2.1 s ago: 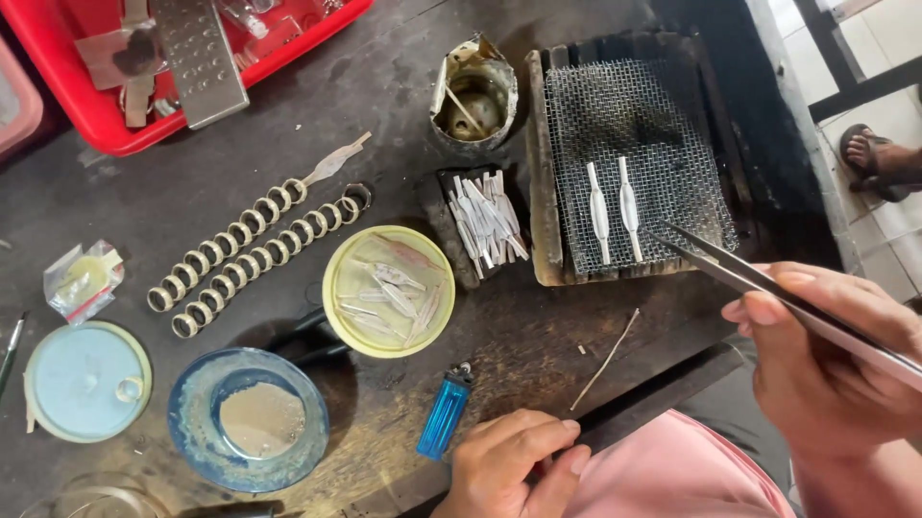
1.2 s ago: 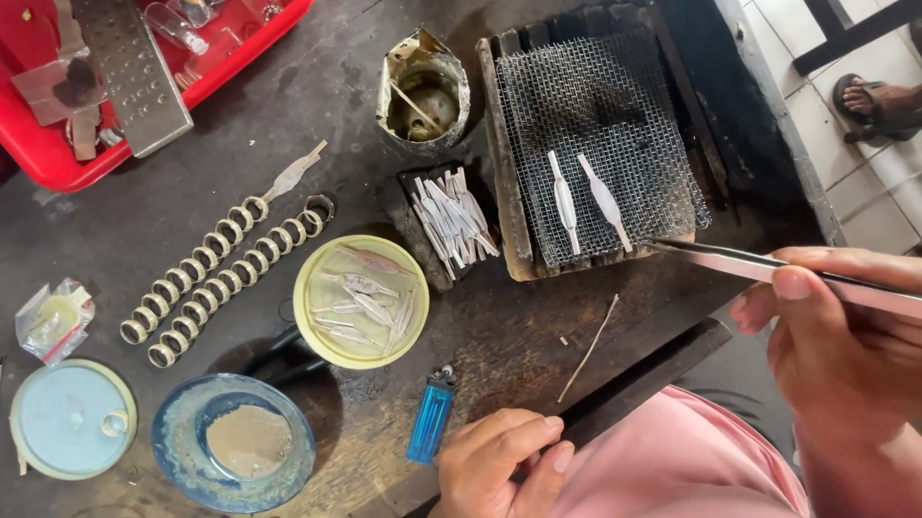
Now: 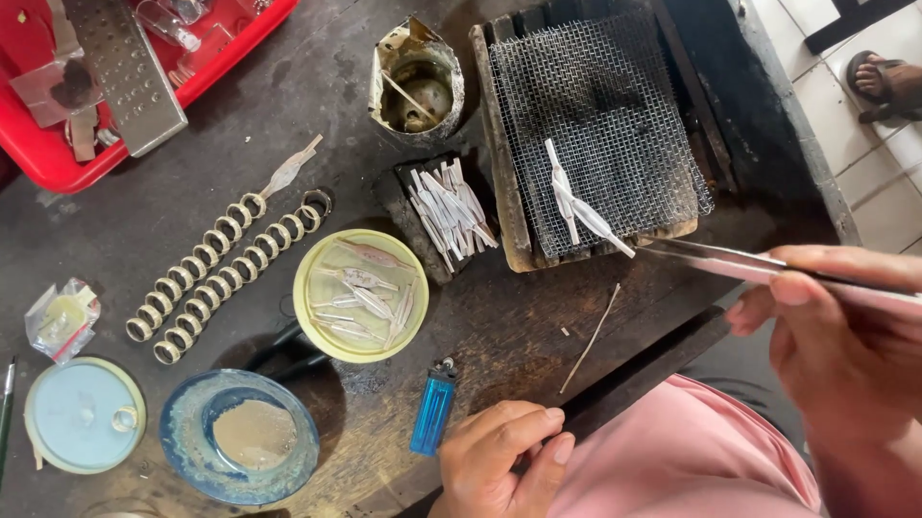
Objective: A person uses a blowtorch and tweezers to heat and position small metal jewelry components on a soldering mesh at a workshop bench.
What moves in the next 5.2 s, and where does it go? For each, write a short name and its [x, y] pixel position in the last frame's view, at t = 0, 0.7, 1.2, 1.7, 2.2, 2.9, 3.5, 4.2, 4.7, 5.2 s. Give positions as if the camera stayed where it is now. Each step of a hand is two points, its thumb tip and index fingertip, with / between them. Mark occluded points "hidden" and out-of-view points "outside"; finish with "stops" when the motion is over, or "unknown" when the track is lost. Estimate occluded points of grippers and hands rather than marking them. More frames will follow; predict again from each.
metal tweezers: [785, 272] [783, 257] [797, 230] [775, 238] [649, 251] [727, 302] [741, 293] [721, 371] [748, 262] [751, 233]
leaf-shaped silver strip: [594, 220] [594, 216] [642, 209] [612, 206] hidden hidden hidden hidden hidden hidden
leaf-shaped silver strip: [562, 193] [562, 193] [562, 193] [562, 193] [562, 193] [562, 193] [561, 216] [563, 223] [559, 223] [602, 224]
right hand: [792, 280]/[792, 257] [762, 242]/[761, 252] [801, 223]/[781, 246] [799, 218]/[792, 237] [611, 235]/[613, 239] [656, 253]/[687, 248] [739, 281]/[727, 283] [690, 368]/[700, 340] [735, 249]/[731, 264] [756, 221]/[735, 229]

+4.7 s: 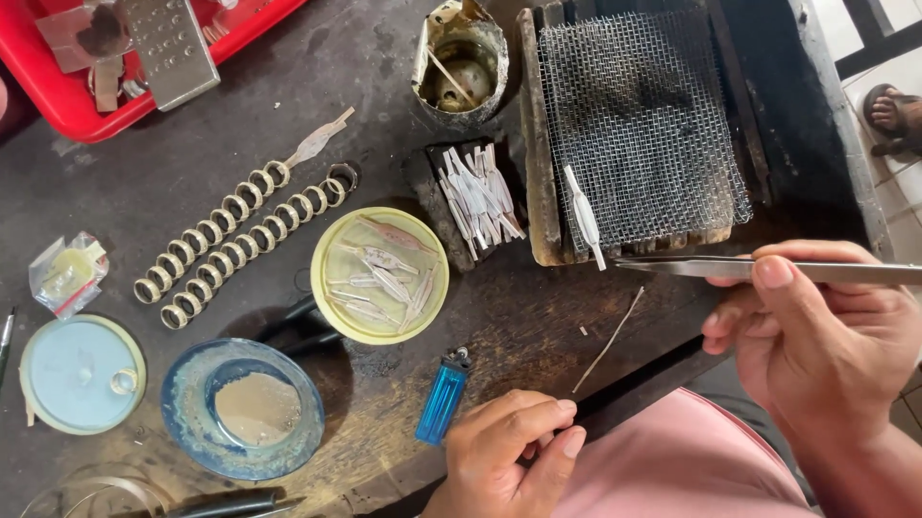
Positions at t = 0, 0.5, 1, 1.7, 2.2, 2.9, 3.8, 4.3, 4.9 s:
metal tweezers: [778, 269] [784, 240] [815, 217] [779, 329] [748, 245] [660, 318] [701, 295] [657, 307] [580, 327]
leaf-shaped silver strip: [585, 217] [628, 221] [677, 212] [589, 210] [587, 225] [470, 185] hidden hidden hidden
left hand: [577, 433]/[570, 410] [576, 437]/[571, 417] [573, 438]/[571, 415] [565, 433]/[564, 410] [560, 441]/[557, 410] [564, 439]/[557, 413] [638, 507]/[611, 477] [642, 513]/[647, 496] [608, 497]/[600, 495]
right hand: [767, 256]/[760, 271] [791, 228]/[767, 235] [828, 207]/[799, 212] [748, 306]/[752, 294] [836, 238]/[752, 255] [619, 283]/[638, 292] [750, 350]/[724, 357] unknown

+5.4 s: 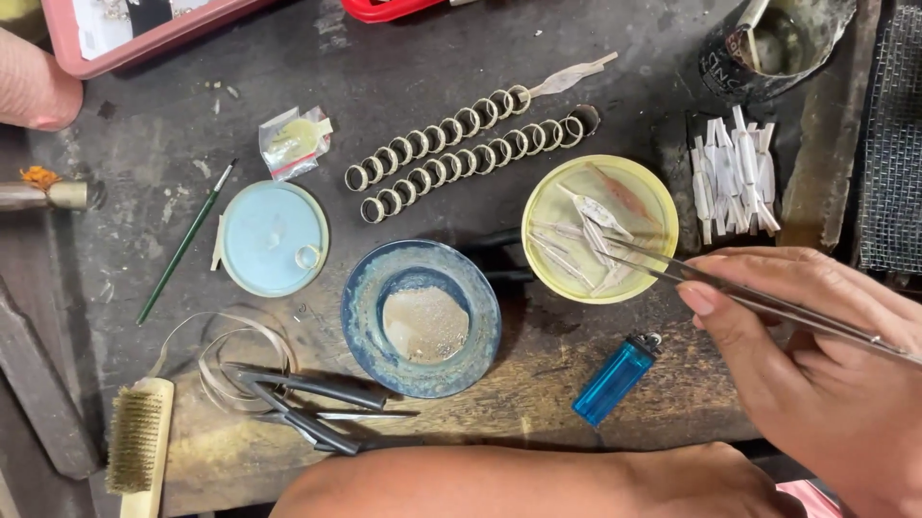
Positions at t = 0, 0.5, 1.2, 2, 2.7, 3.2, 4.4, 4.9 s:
metal tweezers: [764, 302] [757, 340] [760, 234] [753, 213] outside outside [831, 368] [803, 335]
leaf-shaped silver strip: hidden hidden [584, 257] [583, 258] [855, 194] [906, 216] [904, 197] [904, 197]
leaf-shaped silver strip: hidden hidden hidden [621, 281] [621, 281] [621, 281] [619, 278] [612, 257]
right hand: [696, 277]/[707, 268] [668, 296]/[678, 292] [680, 220]/[680, 224] [680, 201]/[678, 214] outside outside [744, 344]/[755, 323] [712, 311]/[721, 300]

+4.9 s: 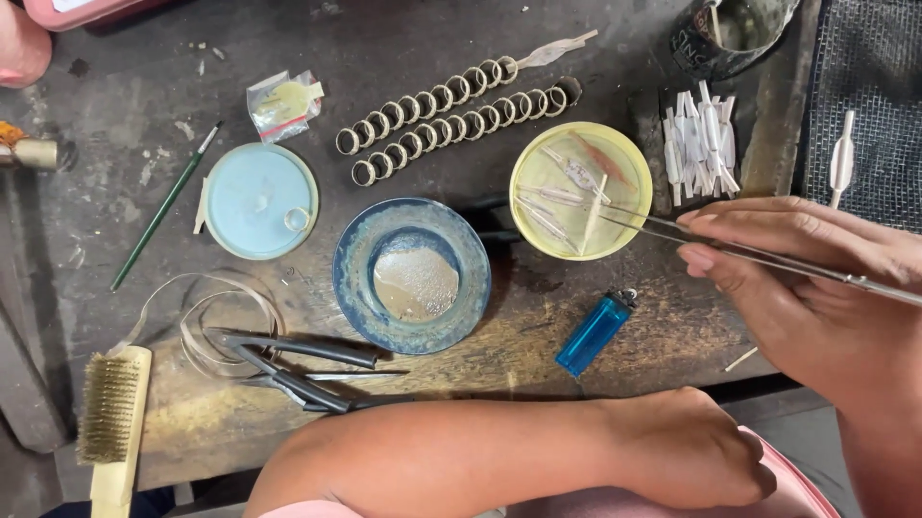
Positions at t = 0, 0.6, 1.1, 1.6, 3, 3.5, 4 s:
metal tweezers: [764, 258] [669, 189] [745, 161] [863, 148] hidden hidden [669, 25]
leaf-shaped silver strip: [556, 194] [556, 194] [571, 177] [597, 88] [597, 88] [616, 94] [631, 99]
left hand: [738, 480]/[717, 482] [731, 489]/[724, 478] [733, 490]/[727, 481] [718, 479]/[716, 477] [741, 496]/[720, 489] [748, 484]/[735, 496] [720, 453]/[715, 468]
right hand: [686, 244]/[694, 233] [607, 188]/[610, 186] [707, 130]/[716, 149] [825, 117]/[846, 130] unknown

